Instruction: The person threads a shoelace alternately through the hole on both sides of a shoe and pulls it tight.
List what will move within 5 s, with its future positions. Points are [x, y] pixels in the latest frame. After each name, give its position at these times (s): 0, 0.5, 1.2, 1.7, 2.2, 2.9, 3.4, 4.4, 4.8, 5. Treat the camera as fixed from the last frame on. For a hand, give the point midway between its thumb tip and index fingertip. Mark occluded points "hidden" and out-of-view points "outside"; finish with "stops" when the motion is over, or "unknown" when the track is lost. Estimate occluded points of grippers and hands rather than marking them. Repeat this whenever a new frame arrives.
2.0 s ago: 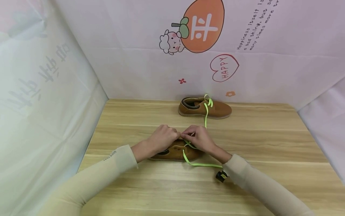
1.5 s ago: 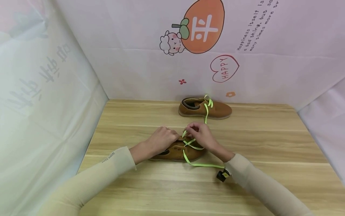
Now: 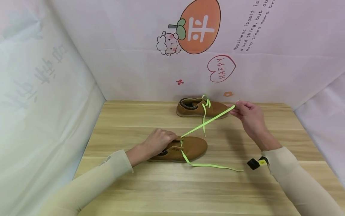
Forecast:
neon green shoelace: [186, 136] [185, 136] [183, 138] [182, 142] [182, 143] [184, 154] [186, 156] [184, 159] stops
left hand: [178, 139] [176, 138] [177, 138] [176, 135] [177, 146] [178, 149] stops
right hand: [238, 103] [246, 103] [246, 105] [226, 116] [215, 127] [199, 145] [190, 153] [183, 155] stops

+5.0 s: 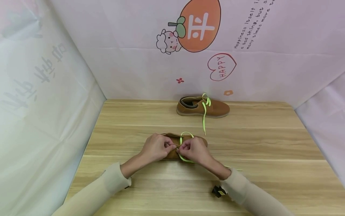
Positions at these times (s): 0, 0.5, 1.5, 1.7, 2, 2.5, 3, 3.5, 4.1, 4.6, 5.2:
neon green shoelace: [183, 158] [184, 157] [183, 158] [183, 157] [182, 158] [182, 155] [182, 151] [183, 146] stops
right hand: [183, 152] [183, 149] [181, 150] [181, 151] [180, 149] [182, 141] [188, 129] [193, 120] [198, 109] [200, 102] [202, 100]

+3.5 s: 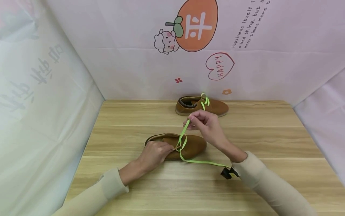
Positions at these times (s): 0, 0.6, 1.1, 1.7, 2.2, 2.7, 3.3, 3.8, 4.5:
neon green shoelace: [182, 146] [181, 144] [181, 144] [180, 144] [181, 146] [180, 151] stops
right hand: [192, 119] [196, 108] [199, 101] [200, 100] [197, 127] [184, 171] [180, 189] [186, 191] [210, 174]

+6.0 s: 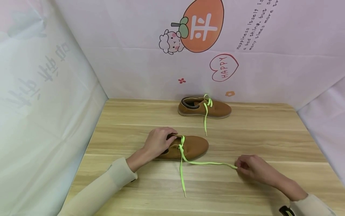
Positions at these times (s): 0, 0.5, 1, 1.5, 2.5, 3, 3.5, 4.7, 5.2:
right hand: [240, 169] [239, 158] [236, 147] [226, 143] [195, 141] [187, 141] [185, 141] [185, 136] [182, 135]

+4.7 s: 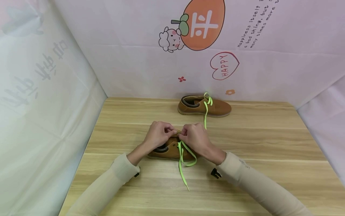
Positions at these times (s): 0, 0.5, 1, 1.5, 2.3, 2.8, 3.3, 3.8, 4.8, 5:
neon green shoelace: [182, 152] [183, 153] [182, 153] [182, 153] [182, 148] [182, 144] stops
right hand: [185, 135] [182, 135] [182, 136] [182, 137] [189, 119] [207, 100] [221, 88] [227, 82] [216, 96] [214, 99]

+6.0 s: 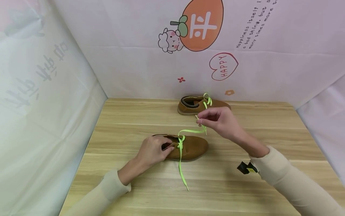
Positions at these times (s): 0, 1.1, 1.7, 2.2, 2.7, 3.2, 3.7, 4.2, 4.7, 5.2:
neon green shoelace: [181, 144] [181, 145] [181, 148] [182, 153] [182, 157] [183, 157] [183, 157] [183, 160] stops
right hand: [201, 121] [190, 138] [185, 142] [181, 142] [181, 145] [180, 145] [180, 146] [179, 149] stops

